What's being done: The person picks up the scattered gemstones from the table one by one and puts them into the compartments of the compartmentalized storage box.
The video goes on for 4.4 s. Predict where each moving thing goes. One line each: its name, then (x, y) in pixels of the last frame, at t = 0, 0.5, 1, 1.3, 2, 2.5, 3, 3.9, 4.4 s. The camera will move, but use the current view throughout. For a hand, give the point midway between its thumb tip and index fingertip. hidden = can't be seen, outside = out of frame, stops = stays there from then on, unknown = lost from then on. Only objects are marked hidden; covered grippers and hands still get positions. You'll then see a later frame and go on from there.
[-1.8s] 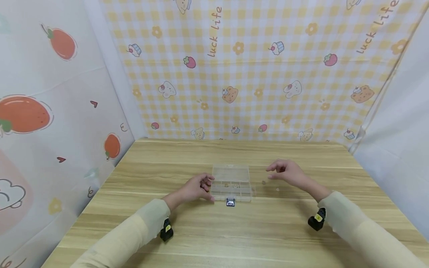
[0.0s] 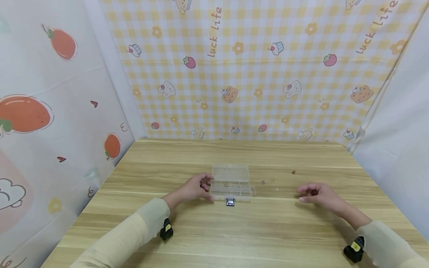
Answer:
pale yellow gemstone: (296, 203) (296, 203) (296, 203) (296, 203) (296, 204) (296, 204) (294, 202) (277, 186) (264, 181)
right hand: (298, 196) (298, 201) (296, 204) (296, 205) (295, 206) (295, 206) (294, 202) (276, 188) (265, 183)

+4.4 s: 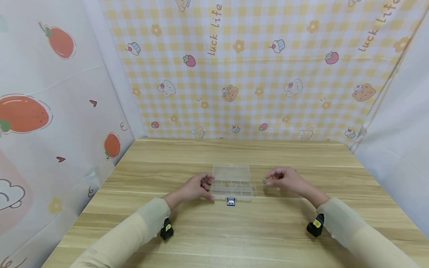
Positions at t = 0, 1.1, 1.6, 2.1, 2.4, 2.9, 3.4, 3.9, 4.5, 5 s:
pale yellow gemstone: (265, 181) (247, 181) (245, 184) (245, 184) (244, 184) hidden hidden hidden hidden hidden
right hand: (265, 183) (246, 182) (244, 185) (243, 185) (243, 185) (246, 182) (257, 175) (273, 170) (287, 166) (293, 167)

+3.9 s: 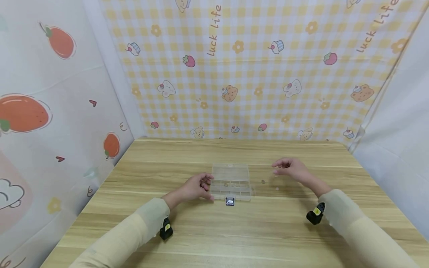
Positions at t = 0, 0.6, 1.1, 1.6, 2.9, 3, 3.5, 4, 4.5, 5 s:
dark red gemstone: (293, 171) (293, 171) (293, 171) (293, 171) (293, 172) (293, 171) (293, 172) (291, 172) (282, 171) (269, 173)
right hand: (272, 170) (286, 166) (292, 167) (292, 169) (291, 173) (291, 173) (291, 173) (289, 172) (281, 172) (267, 174)

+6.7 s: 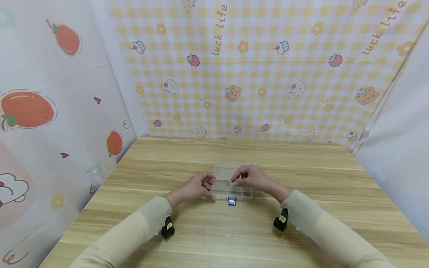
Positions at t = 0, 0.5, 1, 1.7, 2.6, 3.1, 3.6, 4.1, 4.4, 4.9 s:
dark red gemstone: (233, 182) (225, 183) (219, 186) (215, 189) (218, 193) stops
right hand: (230, 184) (222, 185) (216, 188) (211, 191) (211, 192) (220, 186) (237, 180) (256, 176) (266, 173) (273, 173)

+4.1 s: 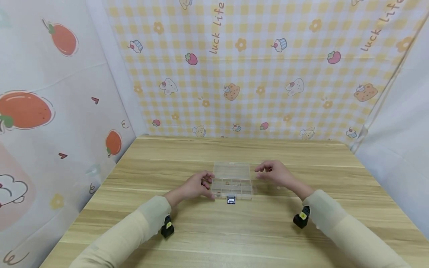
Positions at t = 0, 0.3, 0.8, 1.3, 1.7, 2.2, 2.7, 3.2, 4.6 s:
right hand: (255, 174) (265, 172) (272, 172) (276, 173) (275, 174) (275, 176) (274, 176) (275, 177) (269, 175)

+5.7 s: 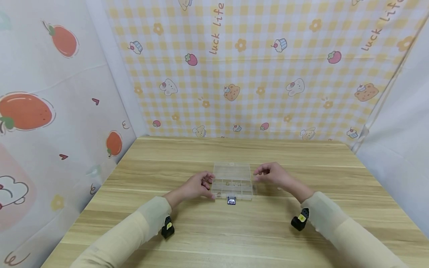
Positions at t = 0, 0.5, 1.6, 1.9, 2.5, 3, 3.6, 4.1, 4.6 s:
small clear gemstone: (254, 176) (245, 178) (229, 185) (227, 187) (226, 187) hidden hidden hidden hidden
right hand: (253, 178) (244, 180) (228, 187) (226, 188) (224, 189) (224, 190) (227, 185) (239, 179) (252, 174)

